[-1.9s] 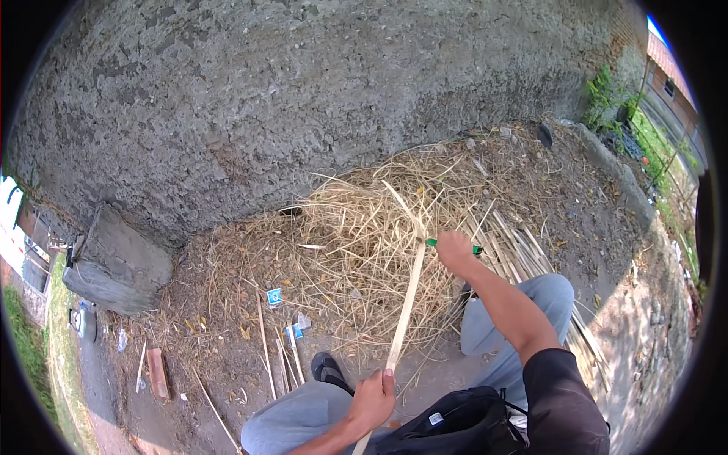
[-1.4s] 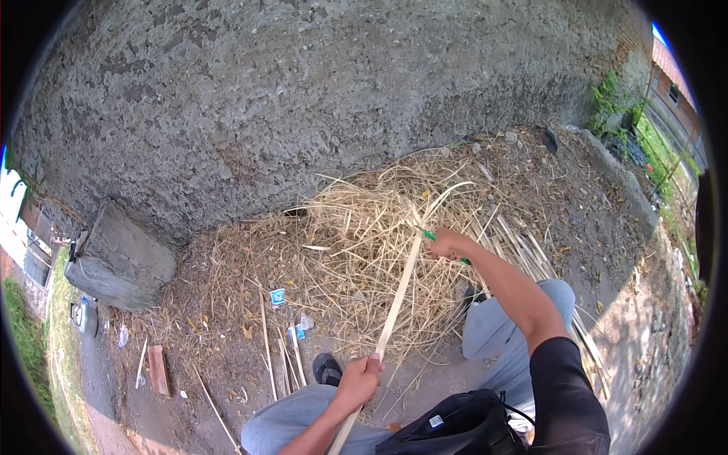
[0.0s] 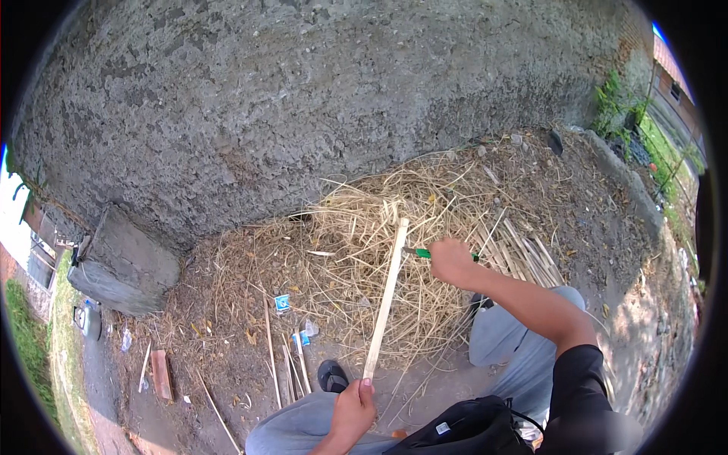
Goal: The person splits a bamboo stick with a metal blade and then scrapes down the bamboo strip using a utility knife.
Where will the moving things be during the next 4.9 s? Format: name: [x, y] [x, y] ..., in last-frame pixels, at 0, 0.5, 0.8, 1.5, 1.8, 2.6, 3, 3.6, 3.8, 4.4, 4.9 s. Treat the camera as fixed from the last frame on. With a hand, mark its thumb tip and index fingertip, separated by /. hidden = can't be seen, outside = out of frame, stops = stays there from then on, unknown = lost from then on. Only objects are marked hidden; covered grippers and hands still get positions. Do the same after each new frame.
long pale bamboo strip: [382, 320] [388, 336] [376, 342] [377, 345] [384, 351] [348, 334] [367, 332] [377, 329] [389, 321] stops
green utility knife: [441, 255] [436, 244] [423, 256] [423, 260] [431, 254] [436, 250] [420, 258] [417, 261] [430, 272] [425, 290] [433, 249]
left hand: [368, 383]/[370, 393] [375, 399]/[372, 401] [367, 388]/[363, 398] [372, 390]/[372, 400] [372, 399]/[371, 404] [332, 406]/[337, 415] [354, 408]/[353, 407] [360, 389]/[374, 401] [371, 364]/[382, 386] [388, 321]/[399, 339] [384, 347]/[391, 370]
right hand: [440, 261]/[440, 258] [433, 250]/[434, 249] [417, 258]/[419, 257] [420, 263]/[422, 265] [425, 258]/[426, 259] [436, 255]/[435, 250] [417, 262]/[418, 262] [414, 268]/[415, 266] [426, 279]/[426, 273] [417, 291]/[420, 292] [426, 252]/[429, 254]

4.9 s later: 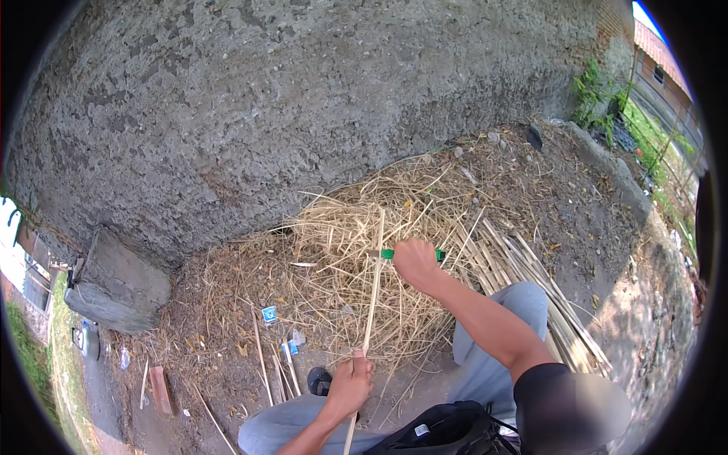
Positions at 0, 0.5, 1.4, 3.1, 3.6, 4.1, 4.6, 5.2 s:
long pale bamboo strip: [369, 329] [339, 345] [362, 331] [357, 340] stops
green utility knife: [407, 255] [439, 247] [397, 274] [386, 284] [403, 262] [395, 261] [394, 277] [394, 278]
left hand: [360, 353]/[368, 374] [332, 376]/[339, 391] [358, 347]/[373, 353] [353, 350]/[363, 372] [347, 358]/[352, 383] [342, 348]/[359, 350] [348, 335]/[362, 348] [355, 334]/[367, 344]
right hand: [401, 258]/[404, 260] [439, 252]/[440, 246] [394, 278]/[391, 275] [386, 286]/[376, 272] [403, 256]/[399, 246] [388, 263]/[386, 254] [386, 281]/[390, 274] [382, 280]/[391, 279]

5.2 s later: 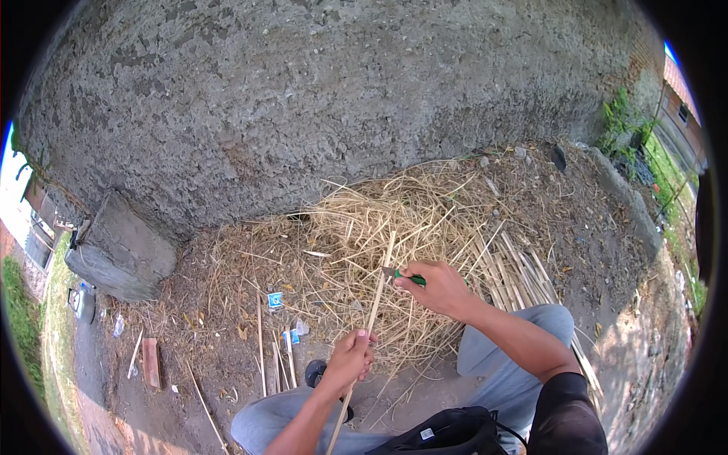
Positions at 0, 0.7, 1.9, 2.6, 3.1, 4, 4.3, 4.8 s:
long pale bamboo strip: [366, 339] [369, 344] [359, 350] [366, 347] [345, 342] [365, 348] [346, 345] [363, 344]
green utility knife: [414, 279] [411, 289] [405, 295] [413, 300] [456, 238] [411, 298] [448, 241] [400, 317]
left hand: [366, 332]/[376, 344] [367, 339]/[372, 363] [359, 349]/[362, 365] [369, 353]/[364, 359] [349, 349]/[344, 357] [363, 355]/[365, 367] [347, 358]/[352, 372] [361, 342]/[367, 357]
right hand: [402, 280]/[411, 279] [396, 293]/[409, 290] [392, 298]/[400, 295] [397, 297]/[406, 294] [443, 236]/[447, 241] [394, 296]/[402, 292] [436, 236]/[440, 244] [386, 322]/[391, 315]

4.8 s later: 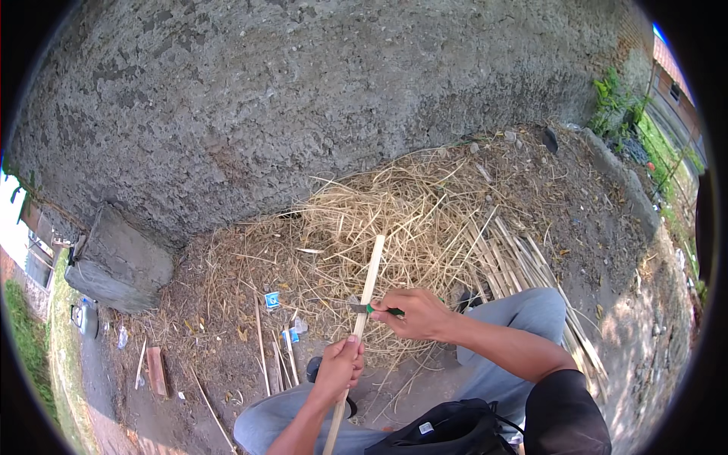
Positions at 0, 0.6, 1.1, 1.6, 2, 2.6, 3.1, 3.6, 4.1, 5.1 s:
long pale bamboo strip: [356, 339] [353, 342] [359, 336] [374, 346] [358, 339] [362, 345] [352, 343] [353, 345] [347, 341] [361, 347]
green utility knife: [391, 311] [396, 313] [395, 306] [413, 259] [434, 251] [408, 282] [401, 259] [397, 294] [399, 287] [405, 261]
left hand: [355, 337]/[361, 353] [354, 334]/[359, 351] [360, 332]/[367, 348] [371, 345]/[376, 360] [355, 343]/[359, 361] [360, 348]/[365, 366] [353, 337]/[357, 354] [358, 348]/[362, 364] [349, 337]/[356, 350] [366, 344]/[367, 353]
right hand: [378, 316]/[383, 309] [383, 317]/[393, 312] [382, 312]/[391, 308] [403, 263]/[409, 262] [422, 244]/[426, 254] [388, 293]/[396, 290] [389, 258]/[394, 263] [387, 287]/[394, 285] [383, 289]/[390, 289] [396, 256]/[402, 255]

